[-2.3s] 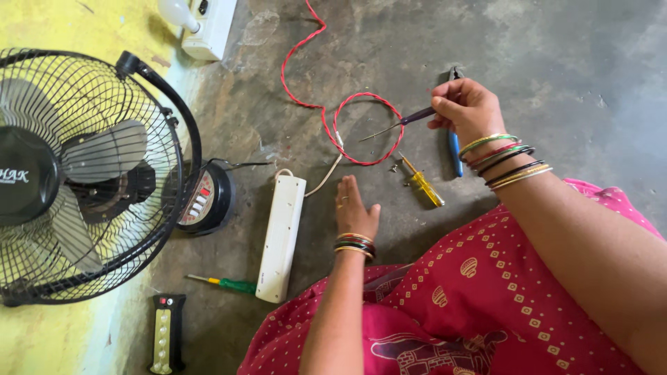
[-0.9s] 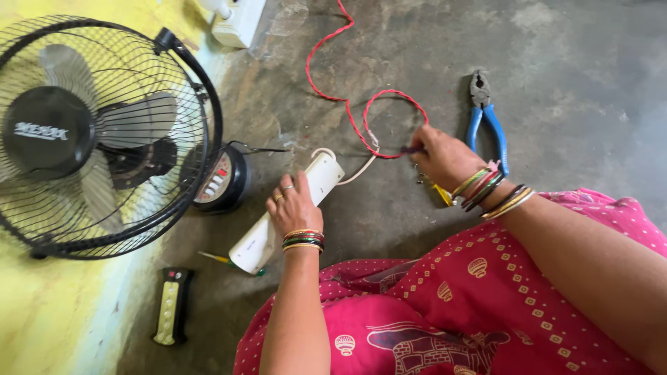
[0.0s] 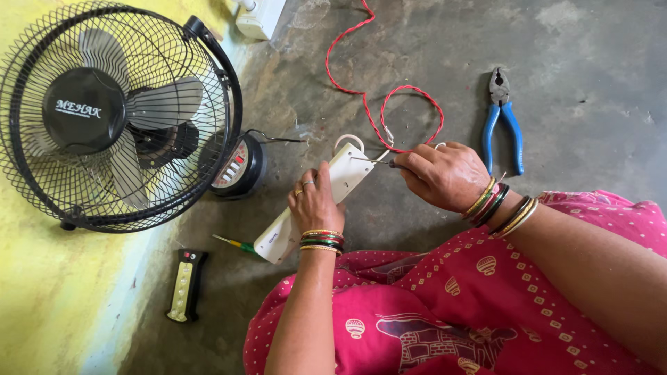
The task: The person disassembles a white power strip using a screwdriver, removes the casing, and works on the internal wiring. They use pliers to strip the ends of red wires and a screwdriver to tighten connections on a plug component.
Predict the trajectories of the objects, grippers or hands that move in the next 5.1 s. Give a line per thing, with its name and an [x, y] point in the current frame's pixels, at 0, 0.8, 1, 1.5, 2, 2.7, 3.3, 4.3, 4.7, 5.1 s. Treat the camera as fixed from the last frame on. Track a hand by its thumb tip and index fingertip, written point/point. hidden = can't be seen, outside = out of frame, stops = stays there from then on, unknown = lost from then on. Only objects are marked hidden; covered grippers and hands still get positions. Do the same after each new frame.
white power strip: [314, 204] [320, 202] [319, 202] [319, 202] [317, 204] [317, 209] [316, 215] [330, 206] [333, 212] [334, 212]
purple-handled screwdriver: [390, 164] [391, 159] [391, 161] [395, 161] [399, 164] [400, 162] [407, 175] [399, 167] [412, 156] [411, 158]
left hand: [339, 206]/[322, 162] [345, 207]/[328, 164] [344, 207]/[327, 163] [343, 206]/[333, 162] [335, 187]/[337, 163] [339, 191]/[340, 168] [344, 196]/[342, 173] [352, 210]/[348, 174] [351, 208]/[346, 179] [356, 212]/[347, 175]
right hand: [405, 174]/[401, 160] [403, 170]/[403, 159] [401, 172]/[403, 160] [403, 165]/[413, 163] [406, 162]/[418, 166] [402, 165]/[409, 156] [410, 181]/[418, 174] [397, 171]/[402, 164] [410, 158]/[414, 152] [405, 162]/[410, 157]

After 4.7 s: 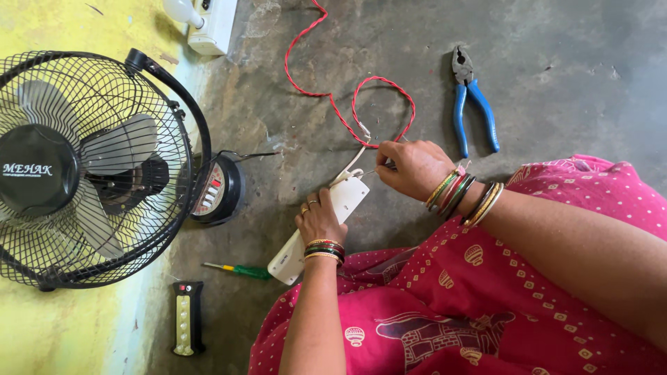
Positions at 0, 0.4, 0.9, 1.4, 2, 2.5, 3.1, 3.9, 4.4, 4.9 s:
purple-handled screwdriver: [382, 168] [382, 169] [377, 176] [375, 173] [372, 173] [368, 176] [358, 179] hidden hidden hidden
left hand: [336, 222]/[325, 195] [341, 226]/[326, 191] [341, 227]/[326, 193] [341, 227]/[328, 193] [333, 219]/[328, 191] [333, 217]/[326, 188] [332, 204]/[327, 188] [340, 205]/[329, 185] [343, 206]/[332, 186] [342, 200]/[332, 183]
right hand: [380, 170]/[384, 163] [377, 174]/[382, 167] [372, 181]/[376, 174] [372, 179]/[377, 172] [370, 178]/[374, 170] [367, 184]/[377, 173] [368, 183]/[369, 177] [359, 180]/[358, 176] [360, 174]/[364, 164] [360, 179]/[356, 176]

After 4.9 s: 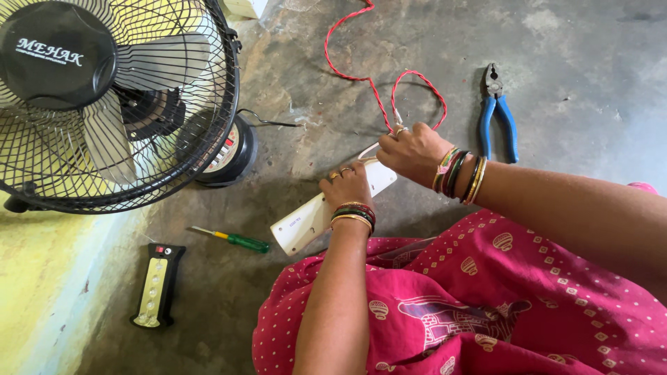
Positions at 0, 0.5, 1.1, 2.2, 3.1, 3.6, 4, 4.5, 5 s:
white power strip: [330, 206] [332, 208] [332, 208] [332, 182] [342, 201] [342, 202] [334, 193] [342, 201] [352, 194]
purple-handled screwdriver: hidden hidden hidden [452, 144] [446, 141] [445, 144] [440, 145] [436, 143] [440, 133]
left hand: [359, 184]/[352, 166] [361, 189]/[354, 167] [361, 190]/[353, 165] [356, 186]/[337, 155] [363, 205]/[342, 168] [362, 206]/[338, 168] [356, 193]/[333, 155] [365, 208]/[348, 168] [354, 181]/[346, 166]
right hand: [398, 158]/[396, 155] [410, 150]/[415, 146] [401, 156]/[401, 153] [450, 151]/[451, 140] [445, 149]/[445, 138] [443, 151]/[444, 141] [440, 152]/[441, 145] [439, 147]/[437, 142] [443, 137]/[442, 131]

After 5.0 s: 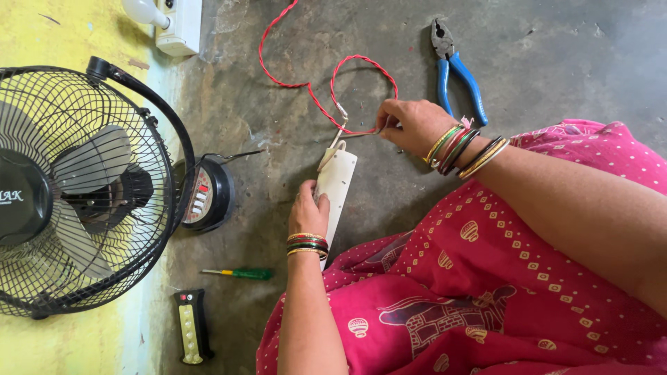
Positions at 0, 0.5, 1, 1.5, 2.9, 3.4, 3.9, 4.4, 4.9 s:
white power strip: [328, 206] [328, 207] [329, 207] [330, 202] [327, 208] [319, 219] [312, 206] [324, 217] [321, 213]
purple-handled screwdriver: [381, 129] [369, 148] [359, 154] hidden hidden [379, 138] [381, 137] [375, 142] [362, 149]
left hand: [325, 194]/[314, 181] [330, 195]/[316, 178] [331, 195]/[316, 176] [332, 197]/[315, 177] [339, 202]/[315, 175] [345, 213]/[314, 191] [334, 205]/[304, 191] [329, 197]/[302, 187] [320, 199]/[304, 173]
right hand: [384, 134]/[384, 125] [370, 152]/[368, 144] [363, 158]/[367, 151] [367, 155]/[361, 145] [375, 151]/[368, 145] [390, 139]/[384, 127] [384, 147]/[388, 131] [377, 149]/[377, 141] [366, 154]/[360, 146]

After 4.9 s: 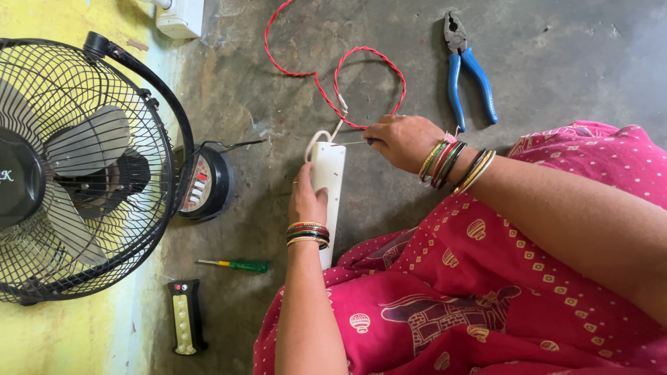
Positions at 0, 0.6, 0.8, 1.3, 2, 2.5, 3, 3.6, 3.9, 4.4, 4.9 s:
white power strip: [324, 204] [331, 202] [331, 201] [332, 201] [333, 198] [334, 196] [334, 198] [326, 211] [317, 193] [310, 211] [301, 214]
purple-handled screwdriver: [369, 141] [365, 146] [365, 147] [366, 145] [365, 148] [362, 148] [366, 146] [388, 128] stops
left hand: [323, 190]/[308, 163] [333, 190]/[318, 161] [334, 190]/[320, 159] [334, 191]/[320, 160] [336, 192]/[322, 160] [338, 191]/[323, 158] [340, 192]/[325, 160] [348, 202]/[322, 185] [335, 189]/[303, 173] [334, 197]/[311, 175] [327, 202]/[300, 169]
right hand: [374, 146]/[367, 137] [371, 150]/[369, 141] [370, 149]/[371, 145] [369, 145]/[378, 136] [365, 153]/[377, 141] [375, 152]/[370, 135] [383, 147]/[369, 135] [391, 141]/[395, 127] stops

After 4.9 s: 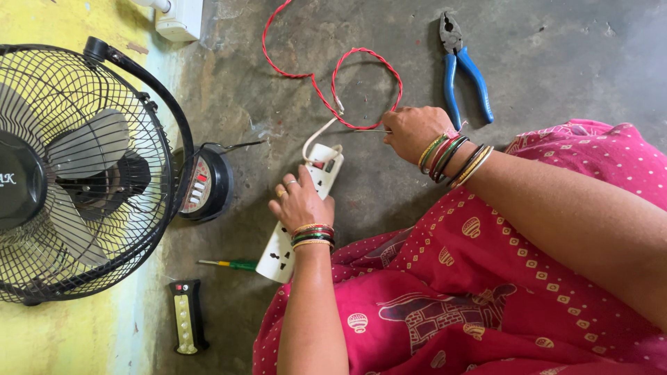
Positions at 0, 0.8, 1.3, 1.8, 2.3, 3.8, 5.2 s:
white power strip: [299, 213] [300, 176] [285, 196] [292, 195] [295, 199] [309, 204] [255, 232]
purple-handled screwdriver: [386, 130] [365, 153] stops
left hand: [326, 201]/[299, 168] [295, 163]/[269, 152] [272, 173]/[258, 171] [287, 172]/[267, 170] [294, 177]/[271, 173] [278, 181]/[289, 171] [196, 228]/[223, 187]
right hand: [386, 141]/[393, 131] [356, 211]/[342, 171] [356, 183]/[334, 172] [357, 196]/[353, 193] [395, 232]/[393, 229] [353, 188]/[343, 178] [355, 208]/[352, 167]

